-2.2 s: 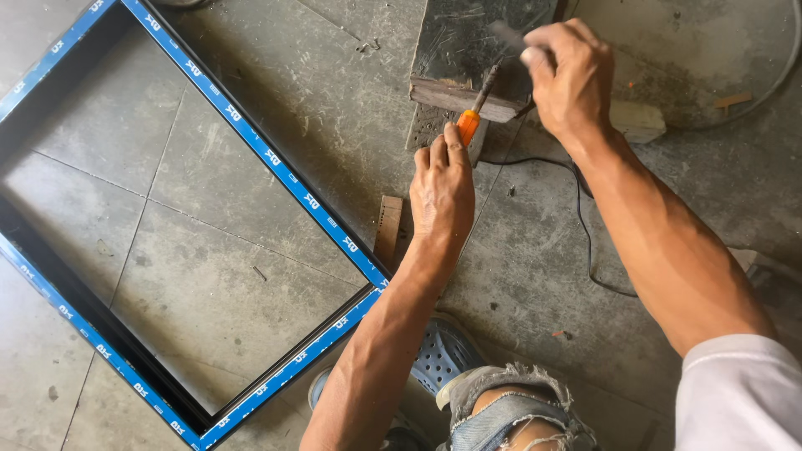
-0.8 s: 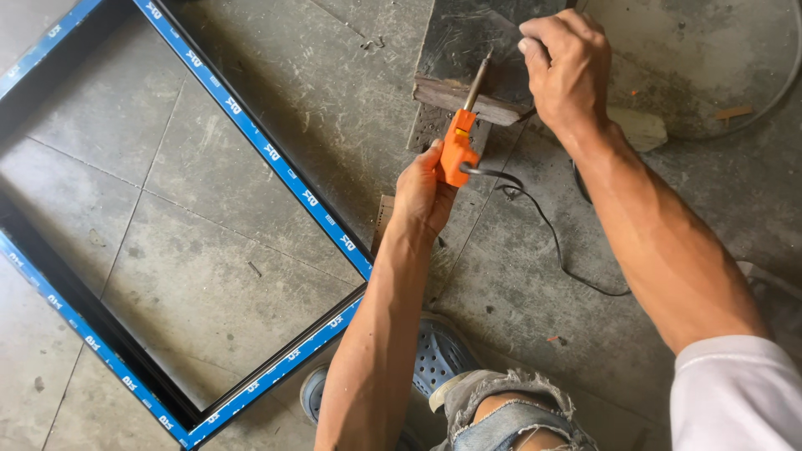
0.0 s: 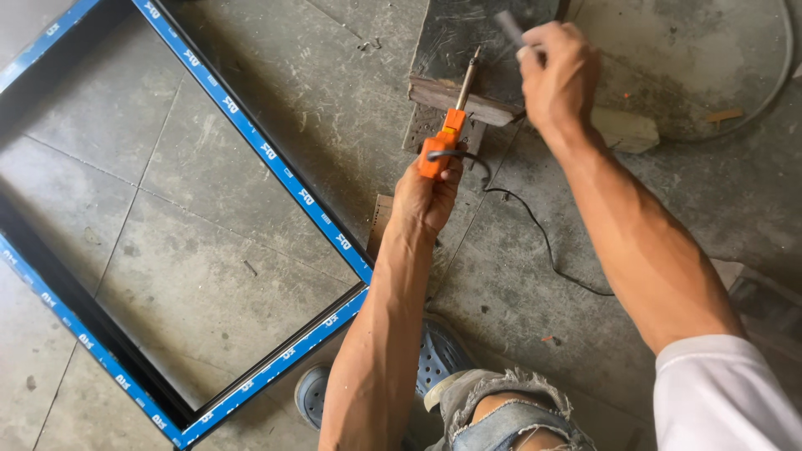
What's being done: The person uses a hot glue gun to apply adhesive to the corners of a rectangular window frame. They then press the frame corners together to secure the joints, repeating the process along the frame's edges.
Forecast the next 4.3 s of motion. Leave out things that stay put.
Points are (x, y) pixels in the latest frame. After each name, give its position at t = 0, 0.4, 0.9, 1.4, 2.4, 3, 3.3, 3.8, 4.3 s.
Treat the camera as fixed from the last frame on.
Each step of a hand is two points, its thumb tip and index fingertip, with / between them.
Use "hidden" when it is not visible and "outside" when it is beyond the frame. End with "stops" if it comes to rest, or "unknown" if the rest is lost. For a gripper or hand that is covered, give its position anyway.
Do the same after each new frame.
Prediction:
orange corded gun-shaped heating tool: (442, 144) (460, 149) (453, 173) (486, 258) (469, 295) stops
yellow utility knife: (524, 43) (532, 81) (527, 72) hidden hidden hidden hidden hidden hidden
left hand: (444, 150)/(453, 134) (429, 140)/(434, 144) (427, 174)/(418, 167) (412, 301)/(417, 297) (391, 284)/(385, 293) (390, 281)/(390, 288) stops
right hand: (527, 49)/(528, 46) (514, 64)/(520, 52) (555, 42)/(565, 14) (476, 270)/(482, 249) (469, 302)/(486, 277) stops

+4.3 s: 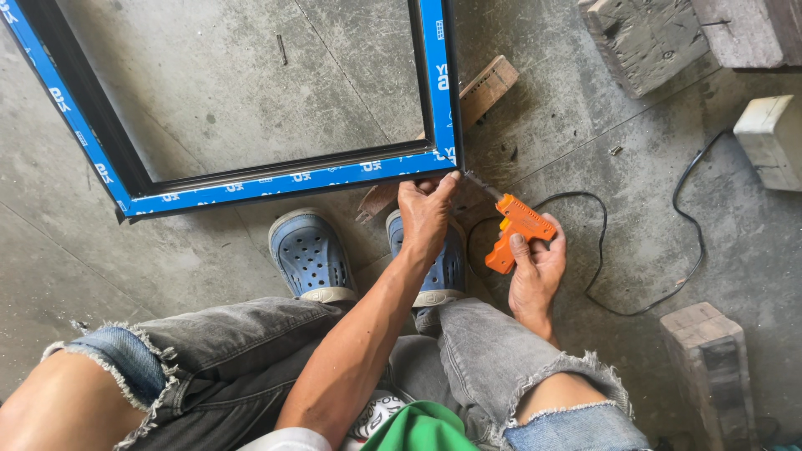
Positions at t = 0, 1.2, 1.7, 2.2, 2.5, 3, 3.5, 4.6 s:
left hand: (456, 173)/(453, 180) (457, 174)/(454, 182) (465, 170)/(453, 189) (473, 124)/(469, 132) (475, 127)/(468, 139) (469, 133)/(468, 139) (494, 140)/(501, 138) (456, 174)/(440, 178)

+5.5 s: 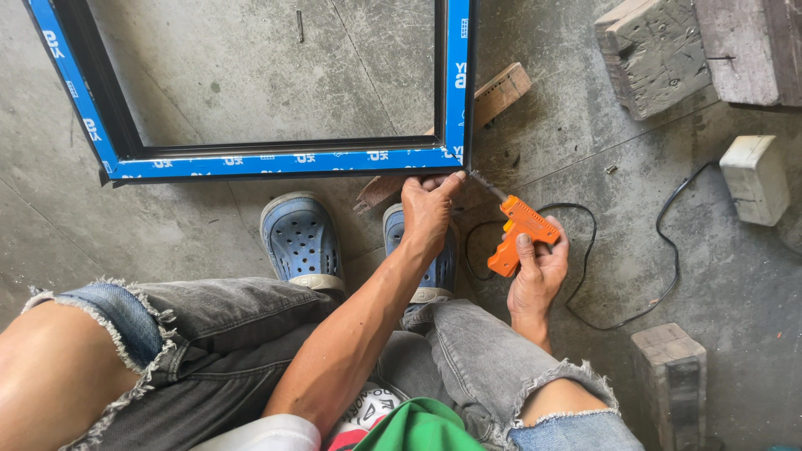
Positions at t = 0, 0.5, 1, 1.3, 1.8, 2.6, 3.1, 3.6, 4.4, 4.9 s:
orange corded gun-shaped heating tool: (524, 228) (526, 227) (524, 228) (526, 228) (566, 157) stops
left hand: (465, 172)/(449, 177) (467, 171)/(449, 175) (467, 171)/(448, 173) (467, 171)/(449, 174) (466, 174)/(446, 174) (470, 171)/(447, 173) (469, 171)/(449, 168) (462, 172)/(447, 169) (461, 178)/(452, 177) (552, 205)/(544, 200)
right hand: (522, 234)/(551, 220) (524, 233)/(552, 219) (524, 234)/(551, 220) (525, 235)/(553, 220) (571, 162)/(609, 170) (472, 157)/(470, 164) (474, 161)/(475, 163) (475, 163)/(472, 167) (486, 179)/(478, 189) (553, 195)/(561, 189)

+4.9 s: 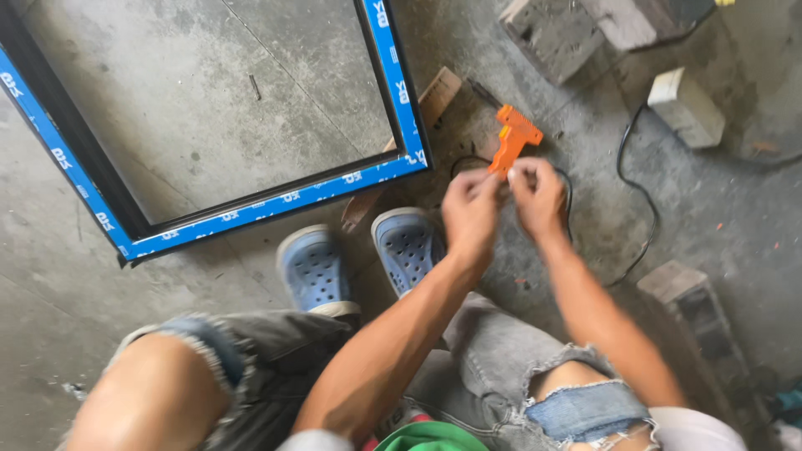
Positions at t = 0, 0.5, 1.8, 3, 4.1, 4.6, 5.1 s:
orange corded gun-shaped heating tool: (515, 134) (515, 134) (577, 164) (518, 218) (497, 218) stops
left hand: (503, 177)/(496, 175) (558, 67)/(547, 25) (390, 214)/(368, 190) (426, 185)/(409, 185) (428, 181)/(423, 185) stops
right hand: (511, 172)/(517, 165) (470, 278)/(468, 262) (564, 189)/(578, 165) (514, 224)/(543, 212) (494, 224)/(520, 205) stops

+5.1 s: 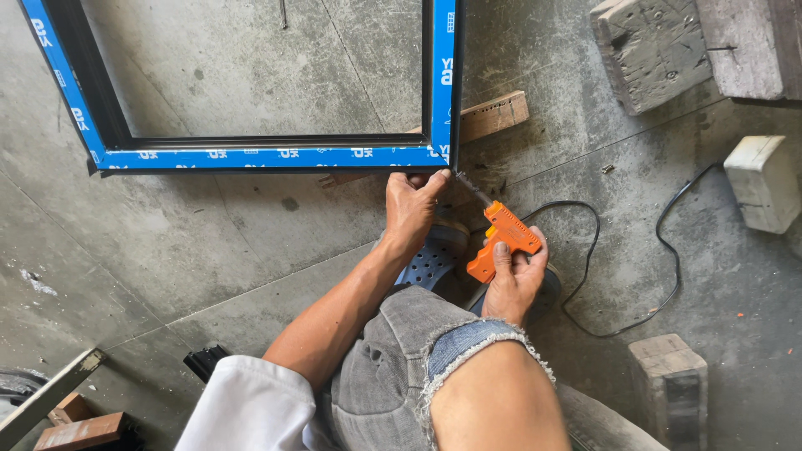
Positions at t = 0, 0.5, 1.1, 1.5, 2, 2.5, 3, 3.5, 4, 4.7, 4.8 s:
left hand: (446, 176)/(444, 180) (448, 176)/(441, 182) (477, 165)/(479, 161) (466, 142)/(460, 146) (458, 155)/(458, 151) (446, 204)/(439, 195) (452, 175)/(430, 175) (453, 174)/(431, 175) (454, 173)/(433, 175) (453, 176)/(440, 179) (453, 175)/(442, 179)

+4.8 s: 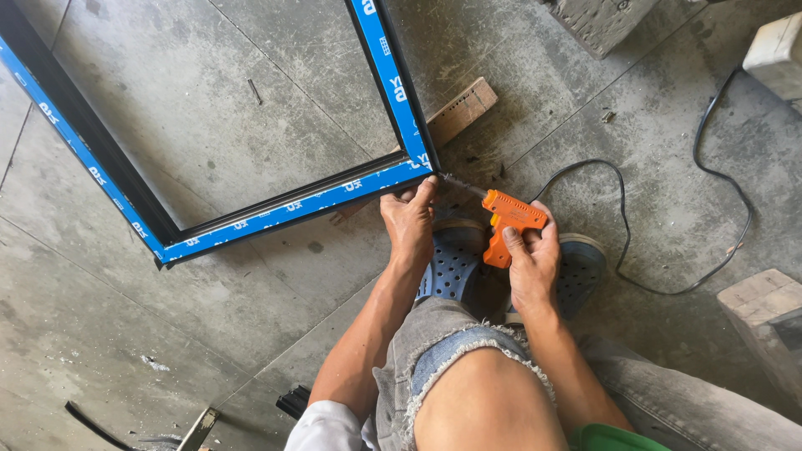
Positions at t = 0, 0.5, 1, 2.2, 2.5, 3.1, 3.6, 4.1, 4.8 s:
orange corded gun-shaped heating tool: (511, 219) (508, 221) (509, 219) (508, 220) (508, 219) (508, 219) (530, 215) (532, 155) (532, 155)
right hand: (510, 227)/(537, 206) (507, 229)/(533, 208) (507, 227)/(533, 205) (507, 227)/(533, 206) (506, 228)/(532, 207) (507, 227)/(534, 204) (530, 222)/(556, 203) (466, 161)/(471, 150) (452, 171)/(450, 170)

